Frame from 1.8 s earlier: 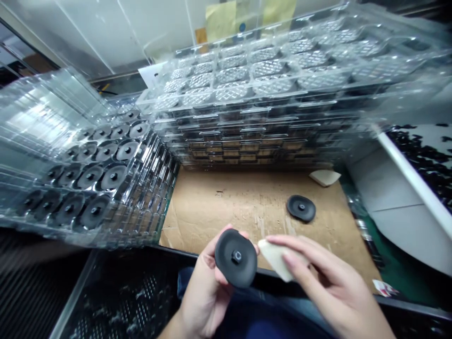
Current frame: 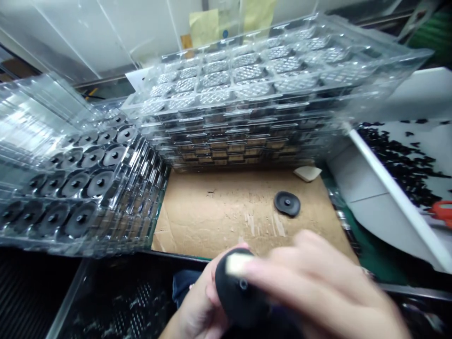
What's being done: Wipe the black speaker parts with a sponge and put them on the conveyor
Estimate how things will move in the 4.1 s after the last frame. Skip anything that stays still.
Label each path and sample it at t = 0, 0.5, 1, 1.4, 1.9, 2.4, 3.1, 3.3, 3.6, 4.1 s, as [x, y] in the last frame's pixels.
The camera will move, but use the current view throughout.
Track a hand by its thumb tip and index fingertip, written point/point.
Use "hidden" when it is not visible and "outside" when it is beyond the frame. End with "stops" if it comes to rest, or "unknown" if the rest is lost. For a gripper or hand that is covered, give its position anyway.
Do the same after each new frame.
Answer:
black oval speaker part: [242, 285] [234, 287] [226, 275] [214, 267] [221, 298] [228, 267] [218, 266] [229, 269] [222, 278] [226, 276]
cream wedge sponge: [239, 265] [240, 268] [243, 254] [245, 247] [203, 268] [211, 277] [223, 289] [235, 255] [248, 224] [231, 270]
left hand: [220, 284]/[241, 246] [230, 284]/[250, 253] [207, 281]/[225, 245] [195, 283]/[213, 236] [207, 284]/[227, 250] [213, 293]/[223, 234] [206, 287]/[219, 236] [217, 282]/[229, 239] [217, 287]/[229, 246] [222, 279]/[233, 244]
right hand: [278, 279]/[249, 256] [249, 265]/[233, 279] [246, 251]/[234, 236] [252, 247]/[240, 242] [239, 273]/[212, 268] unknown

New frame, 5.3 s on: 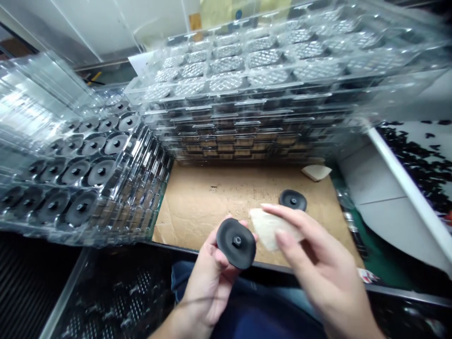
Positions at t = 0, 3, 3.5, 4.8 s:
black oval speaker part: [236, 243] [227, 240] [245, 221] [379, 48]
cream wedge sponge: [270, 228] [244, 226] stops
left hand: [228, 251]/[233, 224] [218, 249]/[213, 206] [243, 221]/[256, 230] outside

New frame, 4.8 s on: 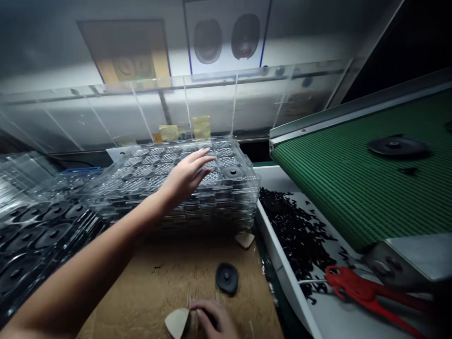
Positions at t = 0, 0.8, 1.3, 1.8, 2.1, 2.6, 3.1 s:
cream wedge sponge: [177, 322] [177, 322] [177, 322] [175, 319] [179, 310] [165, 333] outside

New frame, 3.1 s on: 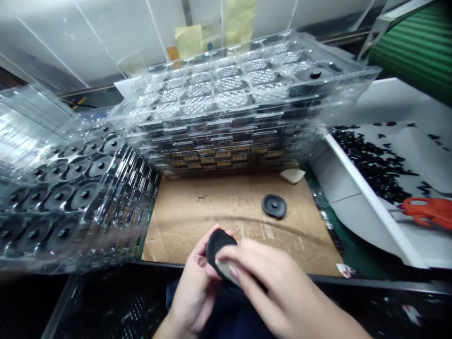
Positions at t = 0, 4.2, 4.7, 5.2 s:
black oval speaker part: [222, 252] [213, 262] [206, 261] [214, 279]
cream wedge sponge: [227, 269] hidden [215, 294] [229, 245]
left hand: [224, 259]/[220, 231] [201, 282]/[211, 233] [209, 274]/[209, 238] [200, 294]/[215, 242]

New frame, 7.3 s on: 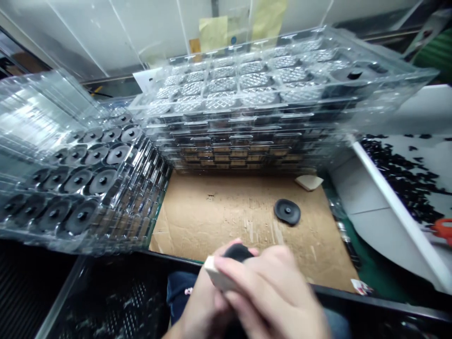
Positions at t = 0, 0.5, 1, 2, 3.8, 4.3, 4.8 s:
black oval speaker part: [238, 256] [231, 273] [226, 271] [226, 258] [238, 283] [241, 286] [243, 289]
cream wedge sponge: [220, 274] [258, 288] [263, 256] [289, 274] hidden hidden [235, 267]
left hand: [217, 282]/[232, 241] [217, 292]/[230, 242] [212, 280]/[228, 238] [220, 274]/[222, 228] [223, 296]/[240, 248] unknown
right hand: [255, 293]/[236, 266] [265, 284]/[241, 274] [275, 251]/[264, 244] [291, 276]/[278, 261] [262, 248]/[247, 247] [240, 269]/[221, 267] [265, 272]/[234, 277]

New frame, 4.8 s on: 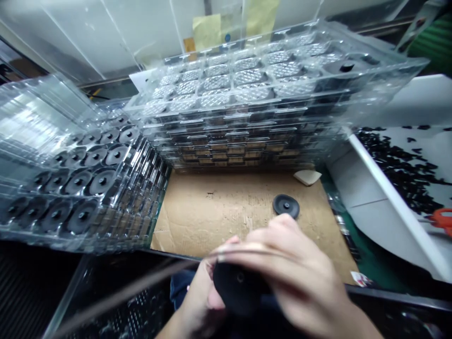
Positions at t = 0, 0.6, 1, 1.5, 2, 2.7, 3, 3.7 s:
black oval speaker part: [239, 281] [233, 268] [225, 251] [232, 253] [230, 264] [212, 264] [205, 255] [219, 273]
cream wedge sponge: [223, 254] [234, 246] [232, 262] [268, 243] [224, 278] [221, 223] [215, 223] [215, 223]
left hand: [222, 296]/[238, 241] [214, 290]/[227, 237] [215, 266]/[220, 227] [226, 265]/[227, 230] [221, 280]/[232, 235] [191, 264]/[220, 236] [177, 251]/[209, 226] [234, 302]/[204, 216]
right hand: [258, 263]/[229, 268] [267, 261]/[250, 240] [253, 261]/[234, 255] [271, 245]/[259, 221] [250, 285]/[223, 274] [233, 219]/[225, 214] [248, 225]/[241, 224] [231, 279]/[227, 275]

